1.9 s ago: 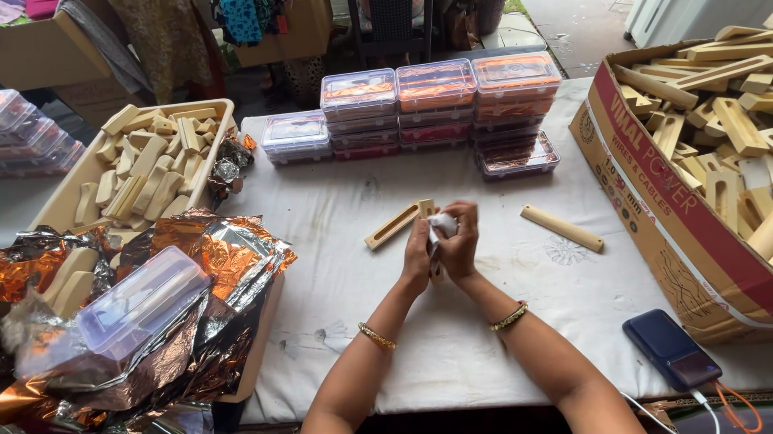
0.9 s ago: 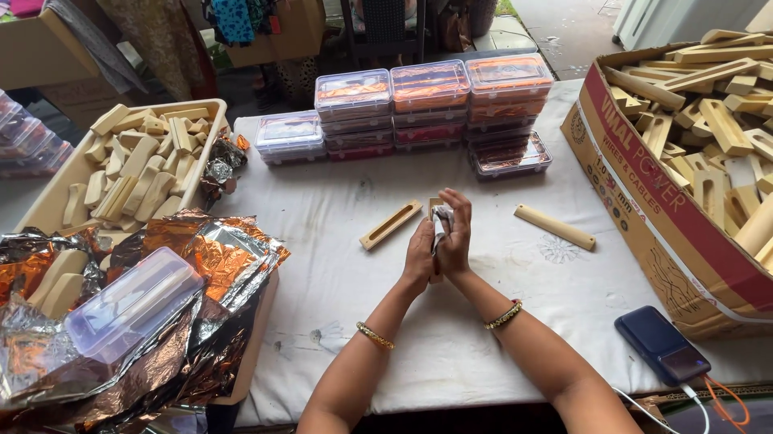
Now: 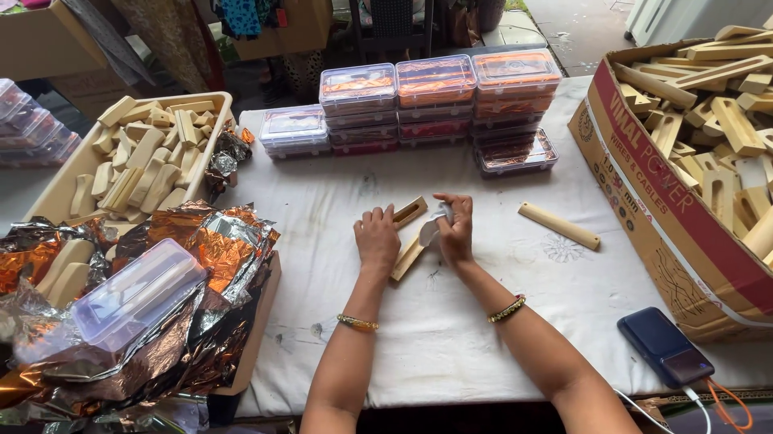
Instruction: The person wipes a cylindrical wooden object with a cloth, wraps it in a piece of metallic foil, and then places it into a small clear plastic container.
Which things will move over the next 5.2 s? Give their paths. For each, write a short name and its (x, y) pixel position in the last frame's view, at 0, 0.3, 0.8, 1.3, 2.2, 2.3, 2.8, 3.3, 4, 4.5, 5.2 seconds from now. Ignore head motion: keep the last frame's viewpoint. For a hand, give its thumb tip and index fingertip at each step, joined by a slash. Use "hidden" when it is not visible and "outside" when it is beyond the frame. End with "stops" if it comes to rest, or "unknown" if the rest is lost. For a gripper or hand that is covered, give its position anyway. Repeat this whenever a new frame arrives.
slotted wooden piece: (402, 217) (397, 203) (463, 220) (443, 203) (399, 198) (413, 197) (433, 200) (440, 216) (436, 208) stops
small white cloth: (435, 225) (425, 231) (473, 208) (445, 215) (412, 230) (423, 222) (441, 217) (463, 208) (451, 209) stops
left hand: (391, 225)/(388, 201) (396, 213)/(391, 192) (454, 233)/(453, 209) (431, 217)/(437, 209) (402, 203)/(398, 184) (409, 206)/(411, 187) (433, 216)/(438, 205) (421, 208)/(435, 194) (435, 212)/(434, 190) (429, 208)/(441, 195) (433, 211)/(445, 201)
right hand: (442, 219)/(434, 197) (430, 230)/(418, 205) (476, 198)/(474, 170) (434, 215)/(452, 182) (413, 230)/(411, 195) (420, 223)/(419, 193) (433, 215)/(432, 197) (453, 207)/(453, 192) (439, 211)/(443, 193) (440, 210)/(445, 193) (445, 209)/(452, 198)

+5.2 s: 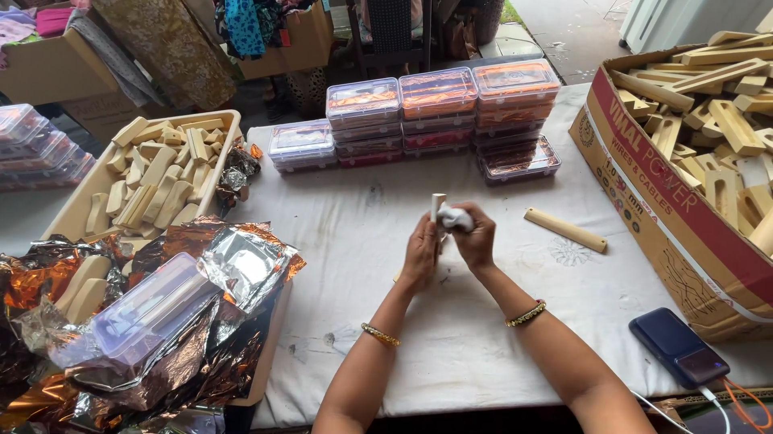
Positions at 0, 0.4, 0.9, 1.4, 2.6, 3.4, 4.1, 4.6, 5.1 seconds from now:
slotted wooden piece: (408, 270) (408, 270) (398, 263) (427, 221) (411, 221) (387, 226) (383, 227) (385, 223) (388, 222)
slotted wooden piece: (437, 222) (389, 219) (363, 219) (396, 221) (402, 221) (390, 231) (395, 231) (402, 224) (404, 225)
small white cloth: (454, 218) (452, 229) (445, 231) stops
left hand: (434, 222)/(445, 211) (375, 208)/(389, 195) (344, 212)/(358, 197) (381, 214)/(396, 201) (418, 219)/(407, 202) (364, 214)/(359, 208) (357, 211)/(356, 207) (374, 217)/(377, 211) (373, 213)/(378, 208)
right hand: (446, 220)/(452, 208) (438, 228)/(443, 225) (419, 264)/(397, 250) (422, 230)/(430, 223) (419, 251)/(417, 202) (409, 245)/(407, 222) (415, 242)/(410, 219) (426, 231)/(424, 209) (427, 229)/(425, 210)

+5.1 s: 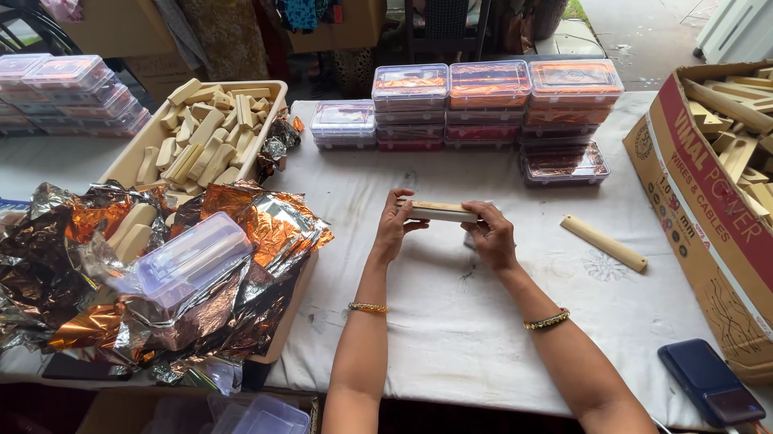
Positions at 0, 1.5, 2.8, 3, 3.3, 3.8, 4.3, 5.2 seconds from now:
slotted wooden piece: (440, 207) (460, 211) (446, 217) (447, 220) (450, 227) stops
slotted wooden piece: (438, 216) (459, 218) (446, 225) (447, 227) (450, 234) stops
left hand: (409, 199)/(413, 195) (431, 208)/(431, 205) (431, 229)/(431, 211) (433, 231)/(432, 214) (441, 240)/(437, 219) (444, 243)/(443, 216) (442, 239)/(445, 223) outside
right hand: (462, 222)/(462, 203) (477, 220)/(481, 203) (469, 225)/(459, 210) (468, 231)/(460, 214) (475, 237)/(467, 221) (470, 236)/(467, 220) (462, 244)/(458, 222) (469, 240)/(461, 223)

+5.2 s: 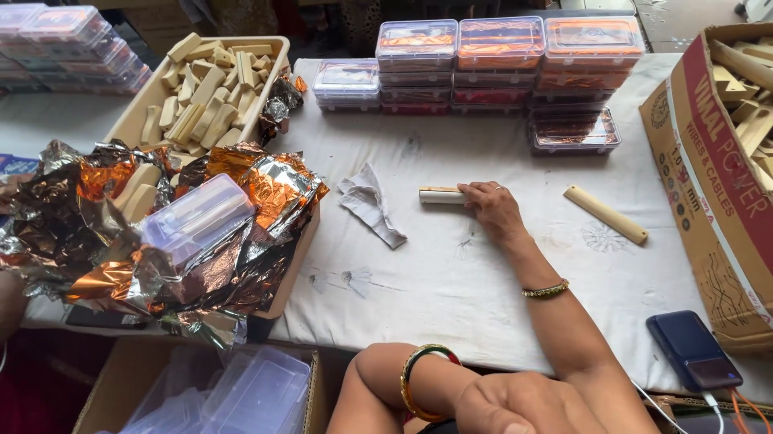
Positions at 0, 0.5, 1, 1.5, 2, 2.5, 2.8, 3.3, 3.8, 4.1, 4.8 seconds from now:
slotted wooden piece: (449, 190) (452, 185) (453, 187) (458, 188) (451, 183) (451, 183) (451, 183) (451, 183) (451, 183) (482, 178) (526, 160)
slotted wooden piece: (448, 199) (451, 194) (452, 194) (459, 197) (451, 193) (451, 193) (451, 193) (451, 193) (451, 193) (480, 187) (524, 166)
orange and silver foil sheet: hidden hidden hidden hidden (280, 192) (285, 192) (271, 189) (292, 166) (374, 162) (436, 175) (472, 199)
left hand: (524, 427)/outside outside outside (463, 338)/(483, 297) (303, 205)/(255, 155) (298, 209)/(249, 162) (287, 209)/(244, 169) (298, 204)/(251, 163) (392, 163)/(393, 140) (428, 164)/(441, 167) (446, 183)/(418, 140)
right hand: (467, 201)/(459, 184) (470, 197)/(461, 182) (473, 195)/(463, 181) (473, 201)/(467, 182) (286, 173)/(271, 160) (279, 182)/(277, 166) (280, 181)/(277, 163) (331, 151)/(327, 138) (449, 185)/(447, 153) (492, 187)/(487, 168) (525, 184)/(533, 157)

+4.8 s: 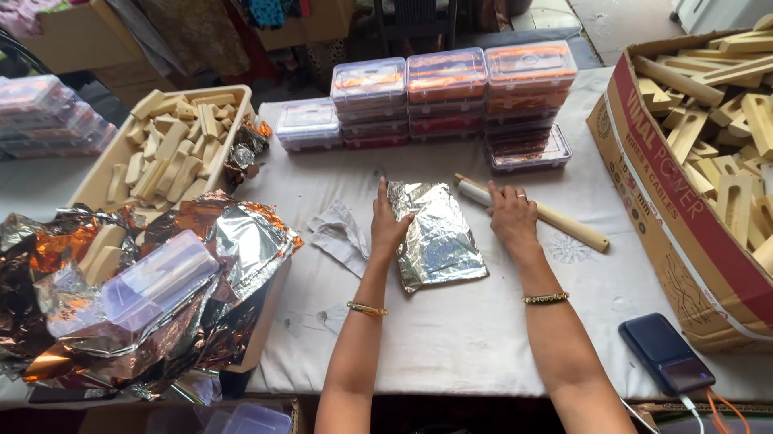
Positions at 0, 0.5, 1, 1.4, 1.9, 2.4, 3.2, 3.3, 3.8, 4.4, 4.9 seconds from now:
slotted wooden piece: (482, 190) (422, 224) (415, 232) (424, 233) (426, 235) (426, 239) (420, 238) (421, 237) (416, 235) hidden hidden
slotted wooden piece: (479, 198) (421, 232) (414, 240) (423, 242) (425, 243) (424, 247) (418, 246) (417, 245) (412, 243) hidden hidden
orange and silver foil sheet: (435, 233) (423, 222) (422, 227) (422, 227) (422, 227) (422, 227) (422, 227) (421, 228) (419, 220) (423, 218) (426, 219)
left hand: (411, 217)/(379, 178) (394, 224)/(386, 180) (406, 248)/(402, 225) (399, 247)/(401, 231) (405, 249)/(408, 233) (405, 252)/(410, 234) (404, 252)/(408, 234) (404, 252)/(408, 234) (406, 255)/(409, 234) (406, 249)/(403, 236) (402, 241)/(398, 237)
right hand: (488, 210)/(492, 184) (453, 237)/(434, 218) (434, 249)/(422, 224) (454, 221)/(447, 211) (452, 235)/(446, 216) (452, 250)/(444, 232) (442, 279)/(438, 256) (434, 289)/(434, 267) (440, 243)/(437, 239) (448, 238)/(446, 234) (457, 232)/(460, 217)

